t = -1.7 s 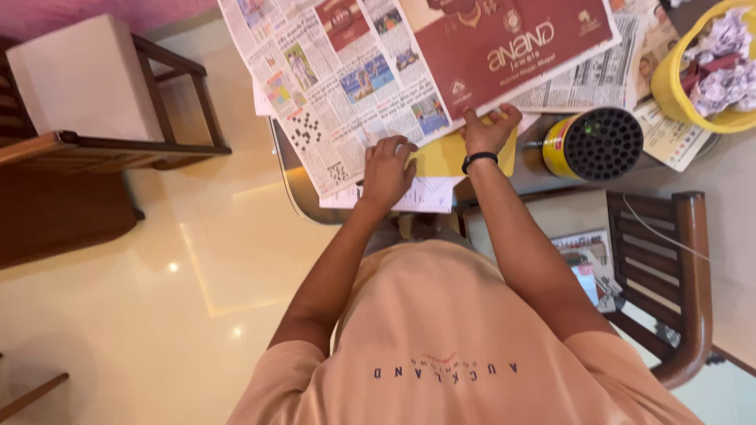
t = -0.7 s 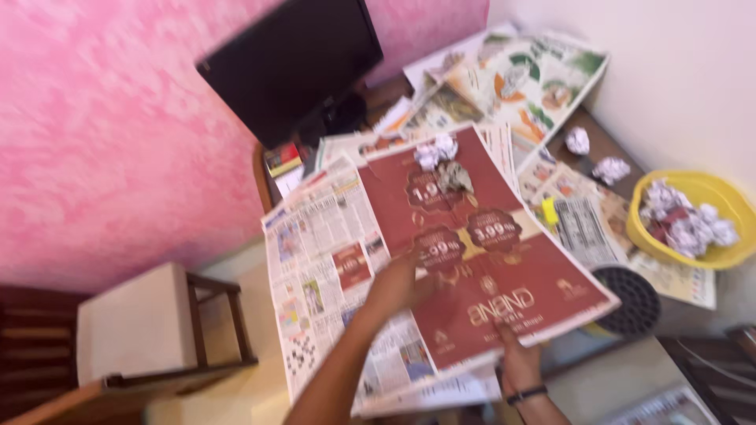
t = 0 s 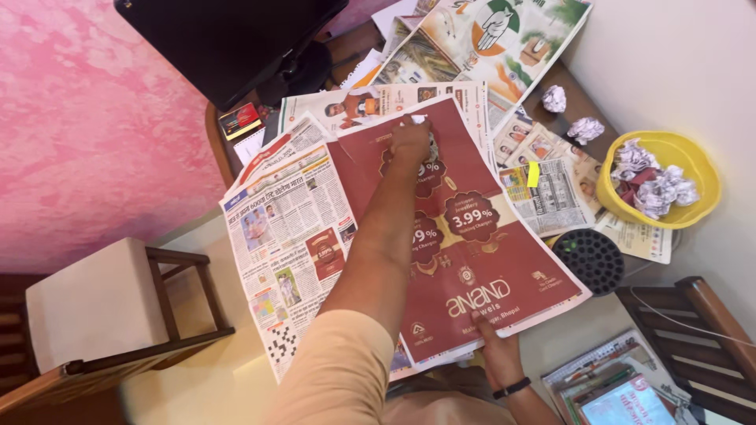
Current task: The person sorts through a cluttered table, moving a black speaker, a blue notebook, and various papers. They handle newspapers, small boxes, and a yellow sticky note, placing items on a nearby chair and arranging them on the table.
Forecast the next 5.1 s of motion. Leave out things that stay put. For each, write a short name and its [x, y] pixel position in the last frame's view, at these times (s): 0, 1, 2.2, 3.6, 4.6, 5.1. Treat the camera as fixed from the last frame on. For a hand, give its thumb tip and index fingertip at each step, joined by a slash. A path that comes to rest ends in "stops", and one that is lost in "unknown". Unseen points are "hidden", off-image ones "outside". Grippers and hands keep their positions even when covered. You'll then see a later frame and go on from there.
newspaper with maroon jewellery ad: [396, 236] [354, 348] outside [279, 273] [314, 266] [312, 258]
newspaper sheet with lotus NV Society ad: hidden [266, 197] [266, 197] [266, 197] [210, 299] [207, 331]
crumpled white paper ball: [418, 120] [518, 138] stops
crumpled grey newspaper ball: [430, 149] [526, 194] [526, 194] hidden hidden hidden
left hand: [436, 153]/[430, 125] [447, 204]/[464, 176] [60, 308]/outside [284, 325]/[280, 315] [284, 340]/[257, 336] [232, 351]/[223, 345]
right hand: [476, 316]/[484, 301] [445, 385]/[442, 361] [352, 256]/[348, 230] [370, 334]/[369, 294] [390, 343]/[383, 290] [338, 363]/[322, 329]

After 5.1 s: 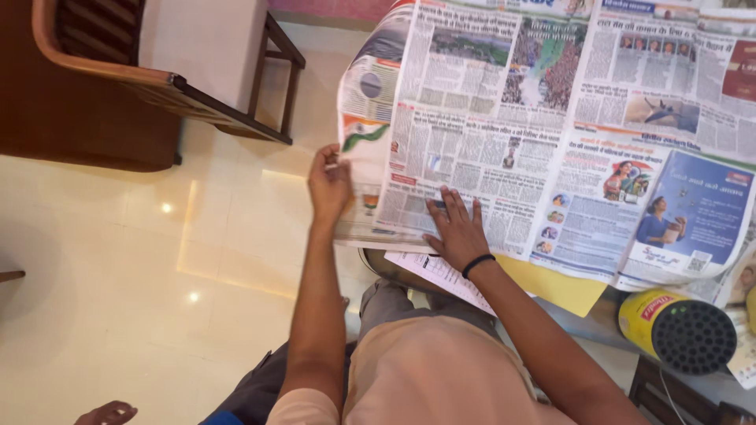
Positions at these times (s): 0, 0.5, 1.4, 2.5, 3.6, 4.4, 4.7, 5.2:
newspaper sheet with lotus NV Society ad: [366, 130] [375, 98] [522, 189] [626, 115] [485, 98] stops
newspaper sheet with PP Welfare Society ad: outside outside outside hidden outside [569, 152] [532, 186] [518, 184]
left hand: [345, 161]/[341, 149] [431, 188]/[466, 159] [361, 157]/[355, 130] [491, 166]/[489, 149] [660, 103]/[655, 100] [419, 168]/[421, 154] [409, 221]/[410, 212] [398, 204]/[393, 175]
right hand: [424, 236]/[429, 199] [478, 175]/[468, 155] [669, 213]/[694, 195] [661, 159]/[680, 143] outside [526, 254]/[530, 246] [506, 271]/[523, 271] [487, 276]/[491, 271]

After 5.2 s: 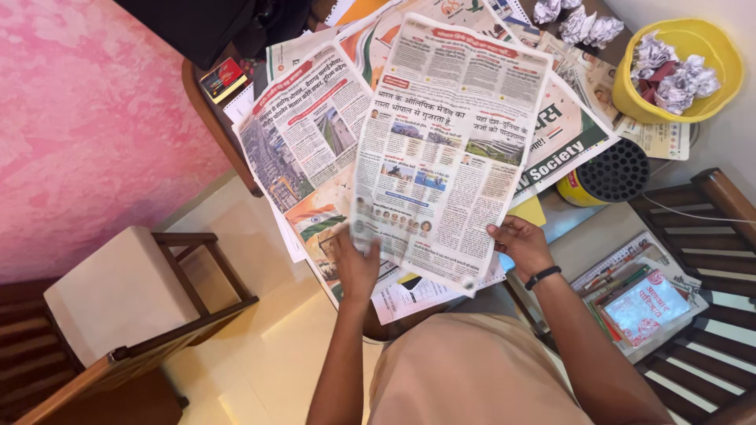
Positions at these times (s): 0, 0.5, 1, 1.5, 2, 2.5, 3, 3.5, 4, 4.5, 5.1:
newspaper with maroon jewellery ad: hidden hidden hidden hidden hidden hidden hidden [464, 123] [333, 184] [348, 162] [341, 157]
newspaper sheet with PP Welfare Society ad: [446, 153] [449, 166] [399, 120] [383, 115] [387, 127] [411, 122] [418, 109] [365, 132] [220, 124] [203, 132] hidden
newspaper with temple pilgrimage ad: [293, 53] [293, 53] [293, 53] [293, 53] [293, 53] [293, 53] [293, 53] [424, 27] [334, 61] [371, 27] [347, 30]
left hand: [385, 239]/[364, 224] [369, 205]/[365, 201] [290, 237]/[292, 231] [318, 251]/[305, 253] [298, 261]/[286, 263] [420, 153]/[400, 120] [424, 161]/[403, 127] [384, 151]/[367, 135] [270, 177]/[261, 168] [270, 179]/[269, 179] [277, 196]/[256, 190]
right hand: [490, 228]/[490, 223] [501, 191]/[508, 184] [561, 74]/[562, 64] [537, 73]/[543, 66] [531, 82]/[550, 65] [546, 67]/[559, 51] [545, 48]/[548, 31] [405, 131]/[373, 78] [303, 203]/[287, 164] [403, 90]/[411, 72] [350, 113]/[350, 98]

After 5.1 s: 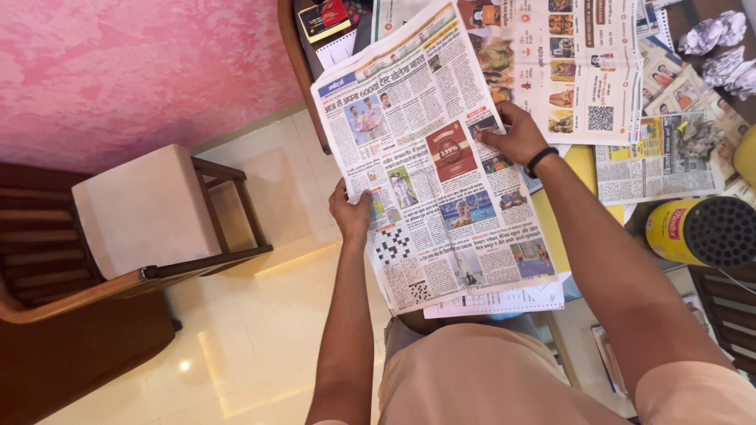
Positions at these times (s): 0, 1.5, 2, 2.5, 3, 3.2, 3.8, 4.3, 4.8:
newspaper with maroon jewellery ad: [435, 165] outside [688, 160] [519, 203] [516, 207] [501, 242] [497, 257] [536, 248] [742, 336]
left hand: [369, 193]/[346, 178] [614, 188]/[589, 159] [565, 174]/[549, 155] [449, 179]/[436, 167] [447, 197]/[443, 183] [432, 188]/[437, 181] [455, 188]/[455, 177] [507, 211]/[498, 189] [690, 336]/[682, 318]
right hand: [481, 135]/[485, 118] outside outside [588, 197]/[587, 183] [570, 222]/[574, 203] [581, 210]/[581, 203] [569, 225]/[562, 197] [562, 271]/[567, 249] outside

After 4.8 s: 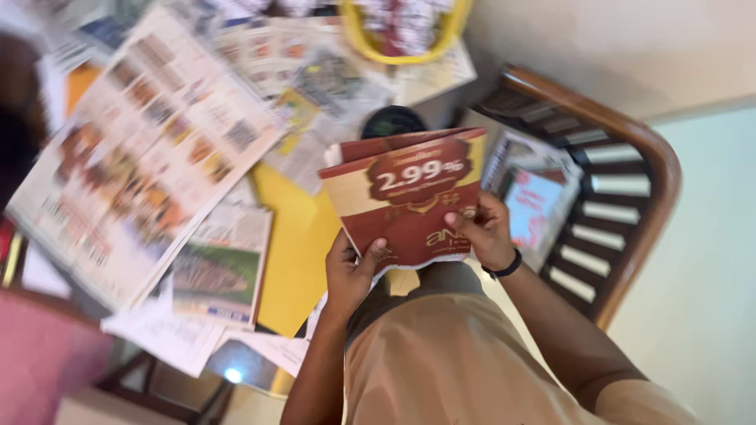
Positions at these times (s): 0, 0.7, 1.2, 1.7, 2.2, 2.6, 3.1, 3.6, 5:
newspaper with maroon jewellery ad: [408, 198] [512, 204] [504, 191] stops
crumpled grey newspaper ball: [327, 77] [327, 77] [327, 77] [327, 77] [316, 78] [358, 27] [352, 24] stops
yellow can with black perforated top: [392, 123] [392, 123] [405, 138] [390, 138] [361, 136] [361, 136] [361, 136] [361, 136] [374, 153]
yellow sticky note: hidden hidden hidden hidden hidden hidden [299, 73] hidden [362, 98]
left hand: [379, 239]/[373, 224] [481, 223]/[479, 208] [399, 162]/[387, 149] [346, 107]/[327, 89] [334, 85]/[330, 67] [339, 36]/[339, 28] outside outside [294, 79]/[287, 70]
right hand: [449, 215]/[448, 195] [528, 217]/[549, 205] [432, 144]/[433, 119] [391, 127]/[387, 98] [387, 40]/[389, 8] [364, 51]/[363, 30] [379, 25]/[382, 11] [395, 47]/[395, 30] [370, 147]/[367, 124]

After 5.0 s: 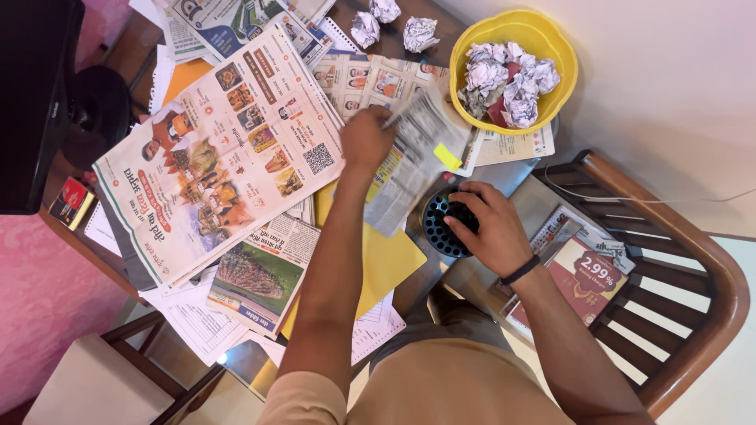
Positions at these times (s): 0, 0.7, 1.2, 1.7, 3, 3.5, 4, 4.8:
yellow can with black perforated top: [449, 223] [428, 211] stops
folded newspaper with yellow ad: [411, 159] [343, 264] [295, 330] [293, 325] [245, 330] stops
folded newspaper with green aerial photo: [262, 274] [262, 274] [262, 274] [261, 271] [293, 332] [279, 327] [287, 308] [263, 284]
yellow sticky note: [446, 157] [417, 142] stops
left hand: [393, 129]/[389, 119] [346, 306]/[338, 293] [267, 351]/[272, 337] [202, 321]/[183, 313] [216, 347]/[209, 330] [215, 347]/[207, 331] [183, 369]/[196, 336] [218, 363]/[215, 367]
right hand: [449, 220]/[454, 198] [376, 298]/[377, 288] [328, 323]/[332, 304] [300, 372]/[298, 342] [307, 364]/[281, 329] [298, 366]/[282, 357] [304, 336]/[297, 331] [296, 275]/[285, 257]

